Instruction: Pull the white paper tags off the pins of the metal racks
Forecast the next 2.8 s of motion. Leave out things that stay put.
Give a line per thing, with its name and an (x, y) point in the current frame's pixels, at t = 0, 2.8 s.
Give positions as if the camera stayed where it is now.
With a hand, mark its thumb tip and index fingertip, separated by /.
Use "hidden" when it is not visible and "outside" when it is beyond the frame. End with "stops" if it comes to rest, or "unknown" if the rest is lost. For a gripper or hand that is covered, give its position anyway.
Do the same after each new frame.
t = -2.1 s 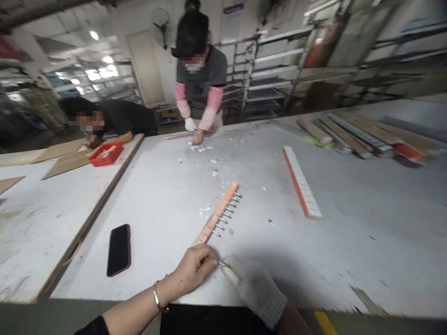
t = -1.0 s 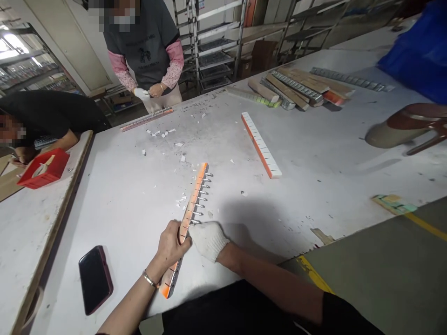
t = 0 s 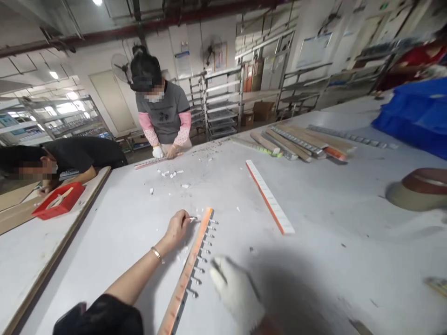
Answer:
small metal pin with white tag: (193, 219) (186, 276)
left hand: (187, 219)/(188, 221) (185, 208)/(186, 209)

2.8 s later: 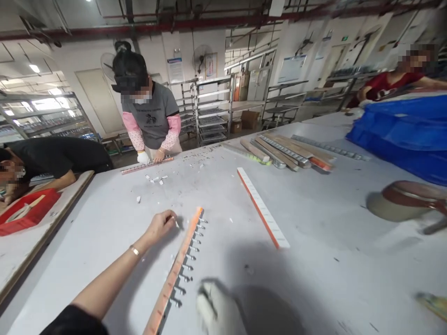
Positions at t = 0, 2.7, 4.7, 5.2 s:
orange slotted rack with metal pins: (177, 267) (173, 290) (177, 276) (177, 260)
left hand: (176, 219)/(177, 221) outside (157, 301)/(160, 315) unknown

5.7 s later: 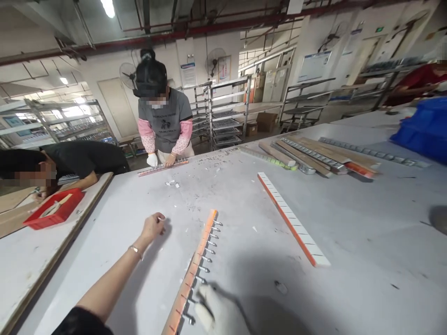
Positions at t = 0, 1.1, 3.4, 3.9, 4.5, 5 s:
orange slotted rack with metal pins: (193, 270) (193, 270) (194, 275) (196, 276) stops
small metal pin with white tag: hidden hidden hidden hidden (163, 261) (172, 324)
left hand: (164, 223)/(166, 221) outside (194, 327)/(187, 289) unknown
right hand: (200, 304)/(192, 292) outside (193, 234)/(194, 231) (177, 194)/(178, 188) (179, 247)/(177, 238) (215, 324)/(205, 294)

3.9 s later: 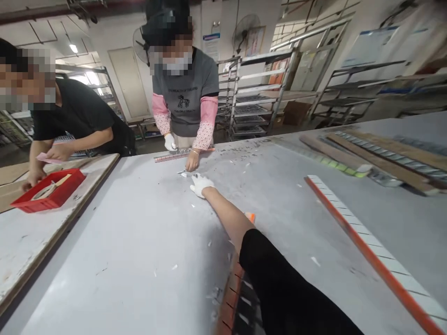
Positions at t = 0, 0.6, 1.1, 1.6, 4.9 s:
orange slotted rack with metal pins: (227, 329) outside stops
small metal pin with white tag: hidden (173, 284) outside hidden hidden
right hand: (191, 188)/(192, 181) (196, 268)/(192, 251) outside unknown

